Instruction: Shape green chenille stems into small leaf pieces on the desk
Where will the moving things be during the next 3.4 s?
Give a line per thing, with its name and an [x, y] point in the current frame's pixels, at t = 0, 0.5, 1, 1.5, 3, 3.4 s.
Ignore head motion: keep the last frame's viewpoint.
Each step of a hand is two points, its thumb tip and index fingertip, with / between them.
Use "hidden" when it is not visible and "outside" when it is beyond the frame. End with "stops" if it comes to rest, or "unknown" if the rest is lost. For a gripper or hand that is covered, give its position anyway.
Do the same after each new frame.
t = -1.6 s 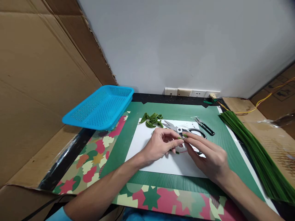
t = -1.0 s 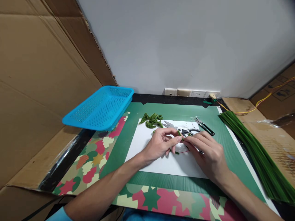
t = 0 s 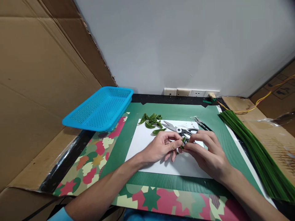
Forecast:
left hand: [186, 143]/[182, 147] [187, 142]/[182, 146] [184, 140]/[180, 142] [184, 141]/[179, 142] [181, 140]/[181, 137] [181, 139]/[179, 138]
right hand: [188, 146]/[185, 147] [188, 145]/[184, 146] [188, 143]/[185, 136] [186, 138]/[185, 142] [183, 136]/[180, 144] [182, 137]/[181, 145]

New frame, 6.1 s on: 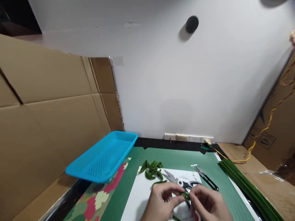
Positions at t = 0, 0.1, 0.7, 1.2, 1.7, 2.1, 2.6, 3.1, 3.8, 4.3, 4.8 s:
small green chenille leaf piece: [186, 196] [187, 196] [192, 198] [192, 195] [193, 197] [192, 195] [194, 199] stops
left hand: [188, 199]/[186, 194] [189, 196]/[187, 193] [192, 198]/[191, 194] [192, 196]/[190, 191] [193, 199]/[192, 194] [194, 197]/[192, 192] [195, 200]/[193, 195] [196, 201]/[193, 195] [196, 201]/[193, 195] [197, 204]/[193, 195] [192, 201]/[191, 195]
right hand: [188, 192]/[189, 204] [189, 195]/[190, 207] [195, 194]/[197, 206] [195, 195]/[196, 201] [196, 193]/[198, 203] [195, 195]/[196, 201] [197, 195]/[200, 206] [199, 189]/[197, 199] [195, 196]/[199, 204] [197, 196]/[200, 205] [198, 199]/[200, 207]

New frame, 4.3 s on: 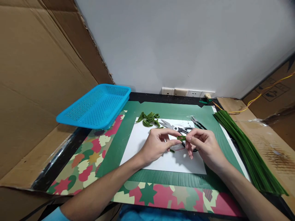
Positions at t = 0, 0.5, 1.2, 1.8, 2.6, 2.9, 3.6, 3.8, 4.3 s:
left hand: [184, 142]/[181, 136] [180, 140]/[180, 137] [182, 139]/[179, 136] [183, 140]/[179, 138] [183, 139]/[180, 136] [181, 136]/[180, 141] [181, 135]/[178, 139] [182, 136]/[180, 139] [182, 139]/[179, 145]
right hand: [186, 137]/[187, 142] [186, 139]/[187, 144] [185, 140]/[186, 145] [185, 139]/[186, 145] [186, 138]/[187, 143] [186, 137]/[187, 141] [183, 142]/[180, 138] [186, 139]/[181, 134] [186, 140]/[182, 135]

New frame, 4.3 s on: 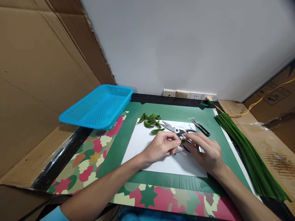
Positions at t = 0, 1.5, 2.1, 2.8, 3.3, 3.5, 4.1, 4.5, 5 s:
small green chenille leaf piece: [183, 141] [181, 139] [180, 140] [183, 143] [185, 146] [185, 147] [183, 147] stops
left hand: [184, 141]/[180, 147] [183, 139]/[180, 143] [181, 134]/[182, 130] [184, 143]/[185, 143] [188, 147]/[187, 148] [189, 150]/[188, 148] [188, 150]/[187, 148] [186, 149]/[185, 148] [186, 150]/[185, 150]
right hand: [188, 141]/[184, 137] [187, 141]/[184, 141] [186, 144]/[182, 145] [186, 140]/[186, 145] [187, 145]/[188, 148] [188, 147]/[190, 149] [186, 145]/[189, 148] [183, 146]/[187, 148] [186, 148]/[188, 150]

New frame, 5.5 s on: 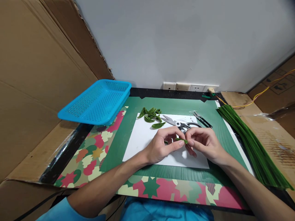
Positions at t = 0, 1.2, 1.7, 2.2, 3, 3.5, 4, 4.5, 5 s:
small green chenille leaf piece: [183, 141] [180, 135] [179, 135] [182, 130] [183, 133] [184, 132] [184, 136] [183, 135] [182, 132]
left hand: [186, 143]/[185, 142] [183, 137]/[183, 138] [185, 138]/[184, 136] [183, 130]/[182, 128] [185, 134]/[184, 137] [185, 135]/[183, 135] [186, 139]/[184, 137] [185, 139]/[184, 139] [183, 132]/[181, 133]
right hand: [187, 144]/[189, 145] [185, 137]/[186, 139] [185, 135]/[187, 137] [191, 131]/[187, 135] [186, 134]/[185, 138] [188, 132]/[186, 136] [187, 134]/[187, 139] [186, 134]/[186, 138] [186, 136]/[183, 136]

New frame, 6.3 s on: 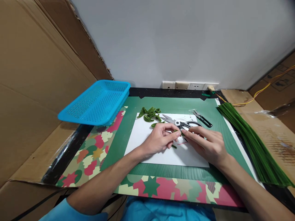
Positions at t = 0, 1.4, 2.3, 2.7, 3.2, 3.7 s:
right hand: [188, 135]/[184, 133] [190, 129]/[188, 135] [190, 127]/[186, 119] [187, 131]/[185, 133] [185, 133]/[183, 136] [185, 134]/[184, 138]

